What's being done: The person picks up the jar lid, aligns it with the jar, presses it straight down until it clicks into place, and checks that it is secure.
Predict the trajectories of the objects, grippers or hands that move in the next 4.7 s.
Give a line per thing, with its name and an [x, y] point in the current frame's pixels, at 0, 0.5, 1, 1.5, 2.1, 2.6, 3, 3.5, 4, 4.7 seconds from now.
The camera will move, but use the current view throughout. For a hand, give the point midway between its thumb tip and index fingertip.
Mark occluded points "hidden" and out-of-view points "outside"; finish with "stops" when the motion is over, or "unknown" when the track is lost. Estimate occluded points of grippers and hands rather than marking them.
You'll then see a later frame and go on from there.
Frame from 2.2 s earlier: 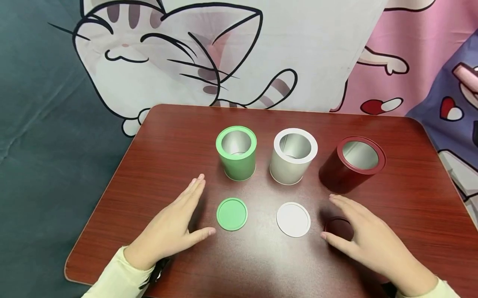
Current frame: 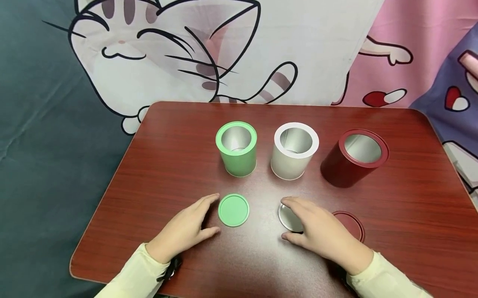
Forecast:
right hand: [282, 220] [272, 224] [263, 231] [255, 231] [248, 230] [245, 223] [243, 220] [242, 219] [245, 218] [246, 212]

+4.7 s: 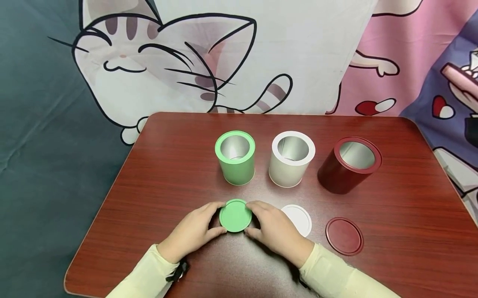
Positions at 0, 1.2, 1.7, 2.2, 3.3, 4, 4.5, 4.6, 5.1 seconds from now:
green round lid: [235, 215] [232, 204] [230, 198] [230, 195] [230, 184] [232, 177] [232, 174] [233, 173] [233, 169]
left hand: [225, 218] [221, 208] [219, 203] [219, 199] [217, 189] [220, 181] [221, 178] [220, 176] [221, 173]
right hand: [245, 219] [242, 209] [241, 203] [242, 199] [241, 187] [244, 180] [245, 176] [244, 175] [246, 171]

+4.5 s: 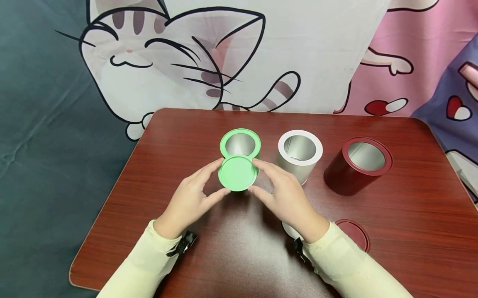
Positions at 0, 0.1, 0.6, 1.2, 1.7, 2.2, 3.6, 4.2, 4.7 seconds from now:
green round lid: [238, 173] [238, 171] [238, 167] [238, 162] [238, 157] [238, 154] [237, 144] stops
left hand: [226, 176] [225, 175] [226, 171] [226, 167] [227, 161] [227, 157] [226, 146] stops
right hand: [250, 175] [250, 174] [252, 170] [252, 166] [253, 161] [251, 158] [249, 148] stops

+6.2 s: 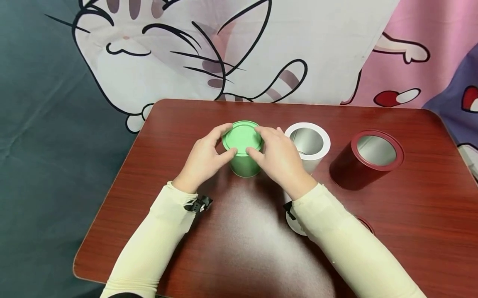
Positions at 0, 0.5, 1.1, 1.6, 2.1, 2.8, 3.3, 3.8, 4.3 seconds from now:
left hand: [232, 137] [233, 136] [246, 148] [255, 158] [259, 163] [270, 176] [279, 184] [279, 188] [281, 195]
right hand: [251, 138] [257, 140] [264, 149] [271, 156] [279, 164] [288, 174] [294, 181] [298, 187] [299, 192]

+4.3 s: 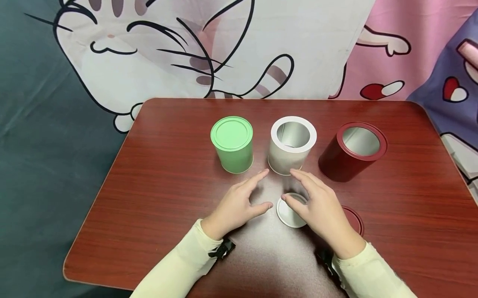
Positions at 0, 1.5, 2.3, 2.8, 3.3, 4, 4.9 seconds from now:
white round lid: [293, 210] [293, 210] [293, 208] [292, 209] [290, 207] [288, 198] [288, 186]
left hand: [269, 189] [281, 205] [282, 210] [282, 211] [281, 209] [279, 200] [277, 188]
right hand: [287, 186] [298, 206] [303, 212] [302, 214] [299, 212] [299, 205] [298, 193]

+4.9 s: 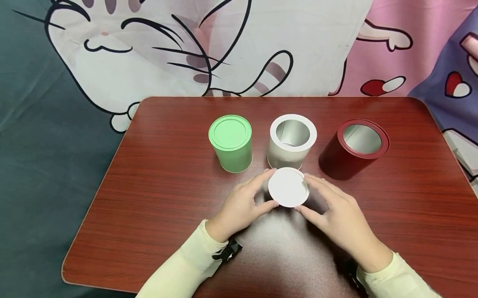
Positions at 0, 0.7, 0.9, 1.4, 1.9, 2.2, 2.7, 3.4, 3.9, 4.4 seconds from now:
white round lid: [288, 187] [290, 176] [291, 173] [291, 166] [291, 158] [291, 155] [291, 150] [292, 144] [292, 139] [293, 133]
left hand: [277, 188] [278, 176] [279, 173] [280, 166] [279, 159] [279, 155] [279, 151] [279, 144] [279, 139] [281, 134]
right hand: [299, 193] [303, 183] [303, 180] [304, 173] [305, 165] [304, 160] [305, 155] [304, 148] [303, 144] [304, 139]

